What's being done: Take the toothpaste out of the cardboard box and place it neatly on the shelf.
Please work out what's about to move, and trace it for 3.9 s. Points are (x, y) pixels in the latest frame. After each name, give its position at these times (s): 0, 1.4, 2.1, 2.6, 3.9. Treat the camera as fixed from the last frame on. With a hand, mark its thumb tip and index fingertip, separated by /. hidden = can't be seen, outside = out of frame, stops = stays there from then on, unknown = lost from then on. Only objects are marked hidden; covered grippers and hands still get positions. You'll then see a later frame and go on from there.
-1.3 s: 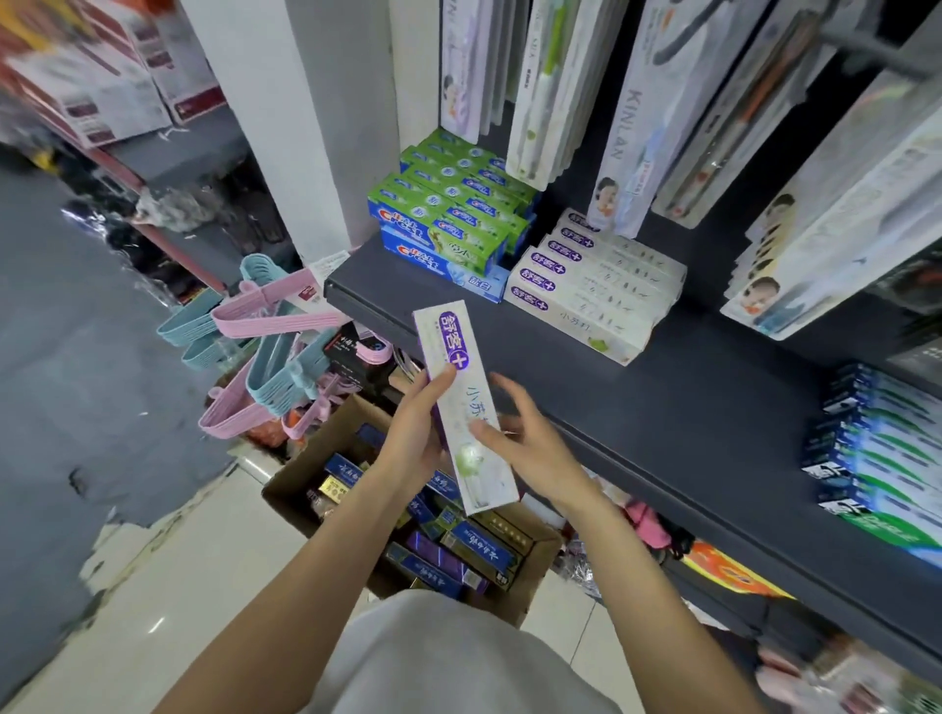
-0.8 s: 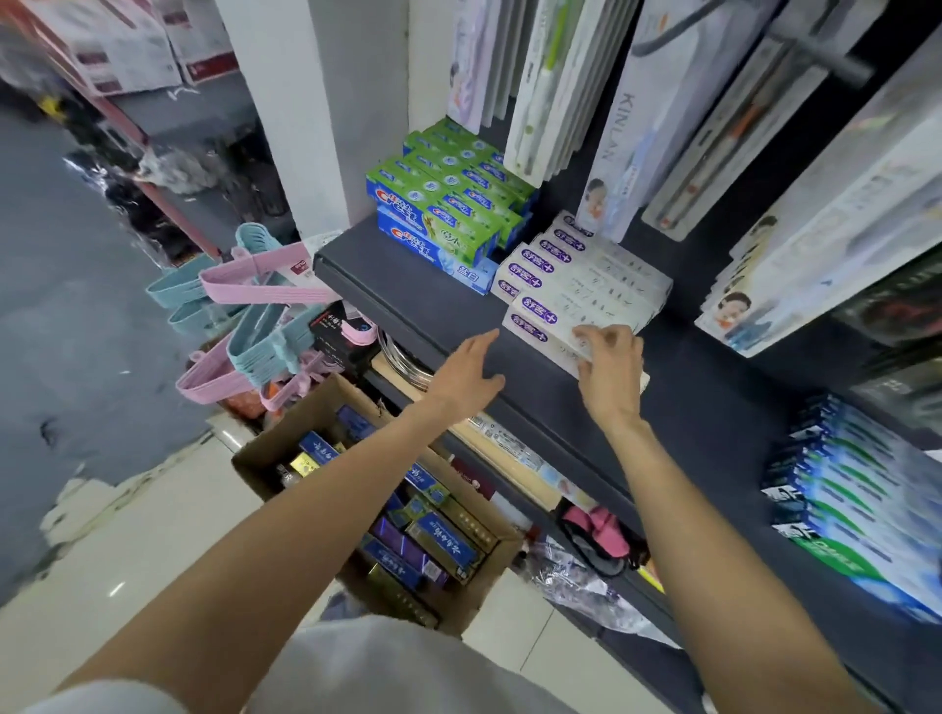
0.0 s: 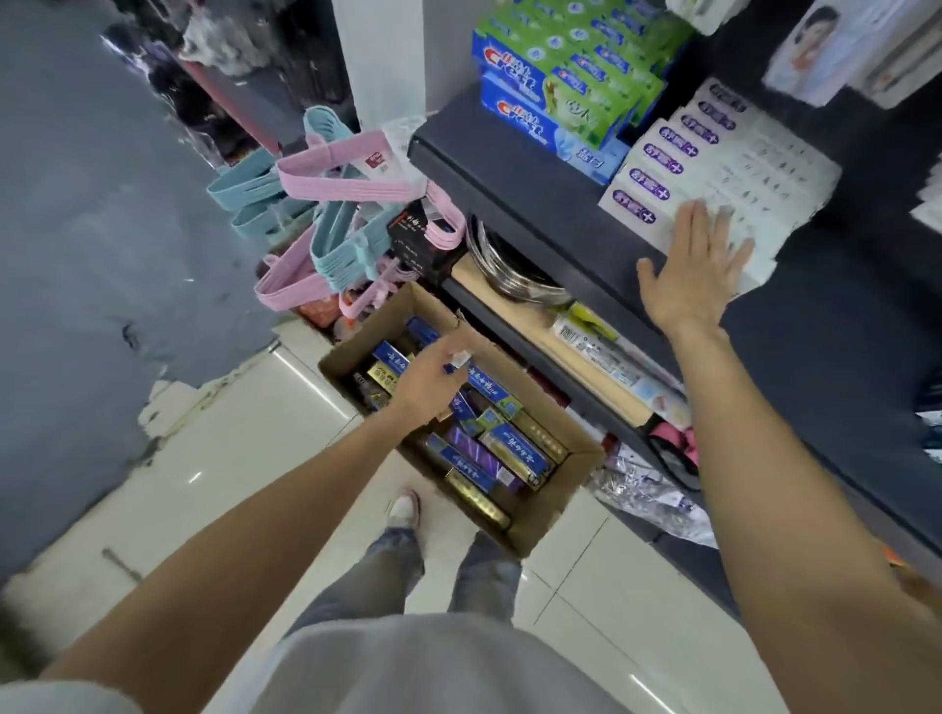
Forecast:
white toothpaste box: (677, 236) hidden hidden (657, 224) (657, 224)
blue and green toothpaste box: (517, 449) (507, 442) (514, 462) (559, 464) outside
blue and green toothpaste box: (461, 461) (467, 457) (466, 447) (498, 399) outside
left hand: (466, 367)/(468, 340) (435, 446)/(466, 435) (452, 455)/(450, 435) (469, 440)/(470, 420) (746, 461)/(744, 395)
right hand: (651, 257)/(697, 205) (498, 459)/(518, 437) (501, 459)/(519, 455) (572, 460)/(576, 465) outside

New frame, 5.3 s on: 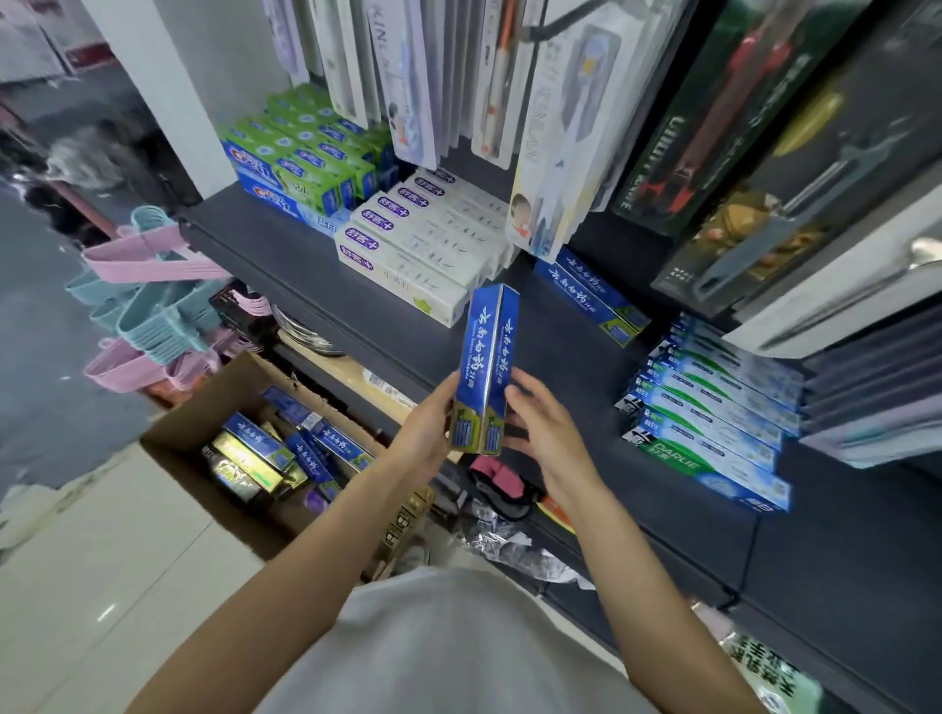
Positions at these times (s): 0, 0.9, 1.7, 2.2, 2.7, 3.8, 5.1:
blue and green toothpaste box: (486, 368) (581, 301) hidden hidden hidden hidden (581, 297)
blue and green toothpaste box: (341, 446) (341, 446) (341, 446) (333, 442) (348, 447) (317, 467) (429, 404)
blue and green toothpaste box: (259, 440) (259, 440) (259, 440) (256, 438) (270, 445) (260, 423) (294, 384)
left hand: (464, 374)/(491, 375) (456, 417)/(458, 367) (123, 556)/(146, 538) (247, 453)/(256, 441) (268, 460)/(281, 430) (262, 434)/(262, 407) (308, 378)/(301, 341)
right hand: (503, 390)/(500, 368) (574, 369)/(580, 322) (275, 515)/(272, 501) (328, 468)/(332, 448) (332, 457)/(343, 431) (313, 467)/(301, 466) (422, 419)/(447, 390)

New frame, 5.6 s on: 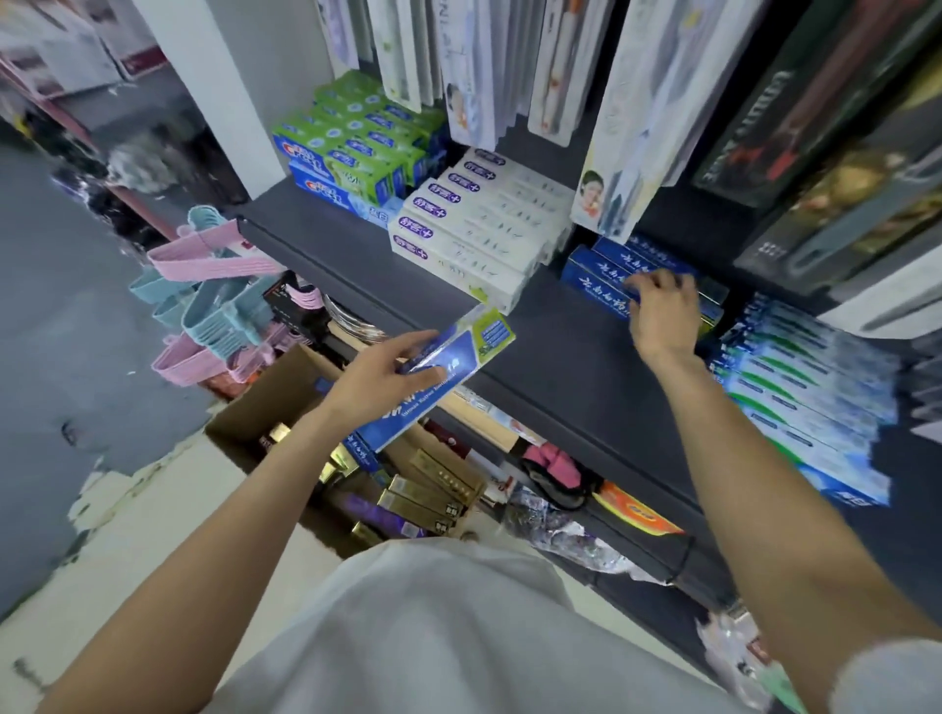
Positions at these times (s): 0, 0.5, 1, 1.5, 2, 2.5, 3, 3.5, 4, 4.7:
blue and green toothpaste box: (618, 290) (639, 291) stops
blue and green toothpaste box: (427, 383) (492, 397) (622, 310) stops
blue and green toothpaste box: (364, 452) (364, 452) (364, 452) (364, 452) (364, 452) (363, 451) (385, 450) (384, 447) (372, 421) (537, 315)
blue toothpaste box: (327, 395) (327, 395) (327, 395) (327, 395) (327, 395) (327, 395) (331, 398) (331, 405) (269, 401) (357, 318)
left hand: (444, 367)/(440, 331) (502, 399)/(520, 371) (492, 319)/(497, 272) (308, 388)/(313, 381) (229, 474)/(233, 466) (251, 478)/(254, 475) (330, 426)/(341, 398) (330, 414)/(339, 393) (271, 376)/(283, 378) (358, 329)/(361, 298)
right hand: (638, 305)/(631, 285) (515, 407)/(510, 334) (645, 338)/(641, 311) (437, 417)/(425, 409) (334, 459)/(332, 453) (358, 465)/(377, 451) (385, 469)/(397, 448) (382, 461)/(394, 442) (367, 420)/(373, 408) (545, 345)/(551, 301)

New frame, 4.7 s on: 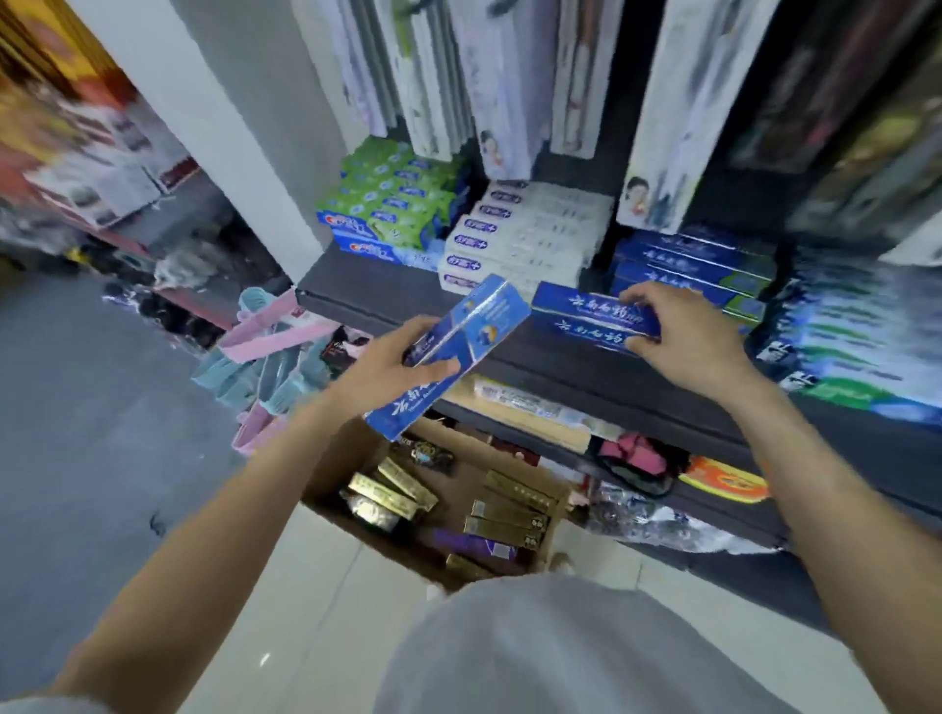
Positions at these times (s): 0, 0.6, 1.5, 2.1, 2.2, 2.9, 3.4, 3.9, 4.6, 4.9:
blue and green toothpaste box: (606, 317) (695, 306) (673, 309) stops
blue toothpaste box: (447, 356) (563, 325) (664, 329) hidden hidden hidden hidden hidden hidden (673, 338)
gold toothpaste box: (408, 483) (408, 483) (408, 483) (408, 483) (408, 483) (418, 464) (459, 467) (456, 470) (438, 505) (547, 575)
gold toothpaste box: (383, 496) (383, 496) (383, 496) (383, 496) (383, 496) (383, 496) (416, 483) (420, 476) (361, 501) (422, 520)
left hand: (454, 365)/(452, 338) (585, 329)/(585, 310) (599, 356)/(605, 319) (301, 523)/(304, 508) (298, 525)/(300, 509) (364, 481)/(366, 469) (398, 477)/(410, 457) (403, 474)/(414, 458) (352, 510)/(351, 498) (415, 518)/(412, 505)
right hand: (624, 341)/(619, 300) (679, 302)/(698, 270) (694, 384)/(694, 350) (409, 509)/(404, 499) (395, 510)/(391, 494) (419, 491)/(425, 465) (464, 489)/(470, 466) (457, 488)/(465, 467) (446, 510)/(461, 500) (552, 573)/(568, 552)

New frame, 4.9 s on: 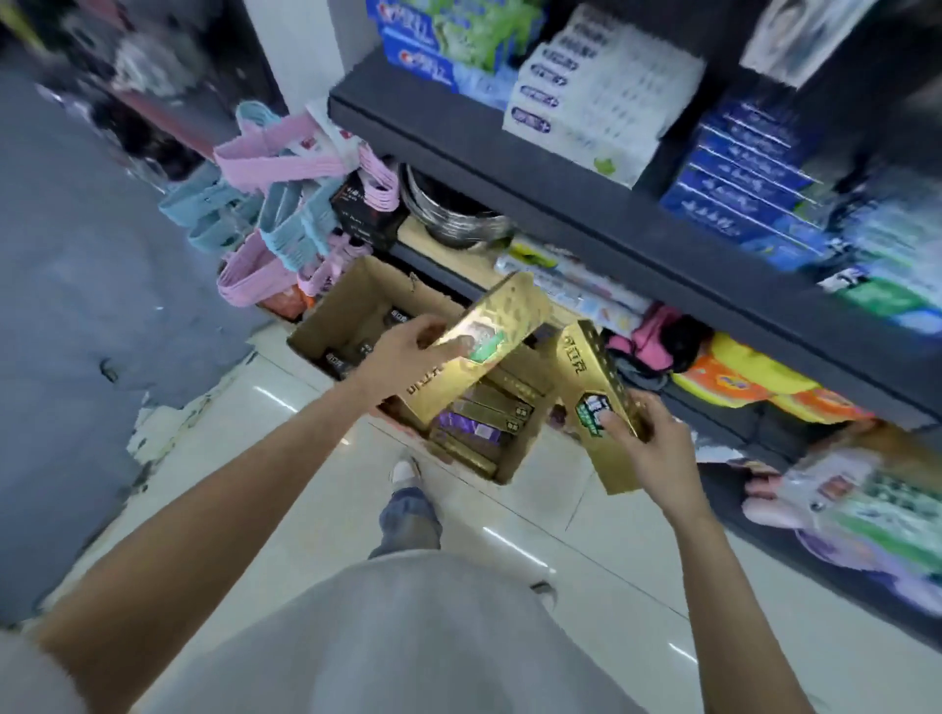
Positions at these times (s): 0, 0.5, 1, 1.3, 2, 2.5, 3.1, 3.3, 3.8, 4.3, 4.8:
gold toothpaste box: (599, 408) outside outside outside outside stops
gold toothpaste box: (474, 347) outside outside outside outside outside hidden hidden hidden hidden hidden
left hand: (470, 343)/(461, 334) (769, 497)/(780, 441) outside outside outside outside (680, 485)/(651, 463) (544, 517)/(531, 498) (455, 424)/(449, 406) (446, 437)/(459, 424) (448, 434)/(466, 432)
right hand: (600, 409)/(613, 396) outside outside outside outside outside (750, 453)/(716, 432) (628, 457)/(602, 445) (487, 397)/(475, 382) (494, 425)/(455, 394) (485, 423)/(451, 387)

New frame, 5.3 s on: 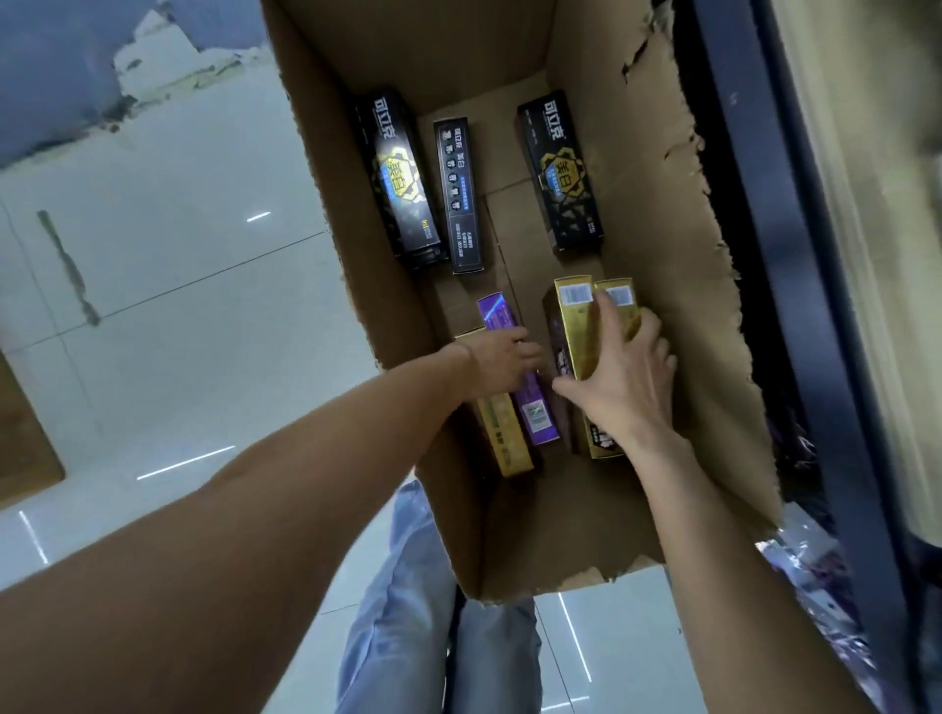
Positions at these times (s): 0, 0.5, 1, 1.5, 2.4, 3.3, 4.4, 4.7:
gold toothpaste box: (495, 408) (437, 214) hidden hidden hidden hidden hidden hidden
gold toothpaste box: (583, 365) (685, 491) hidden hidden hidden hidden hidden hidden
gold toothpaste box: (623, 358) (764, 595) hidden hidden hidden hidden hidden hidden
left hand: (485, 375)/(524, 372) (483, 269)/(456, 199) unknown
right hand: (552, 377)/(606, 287) (651, 504)/(880, 305) unknown

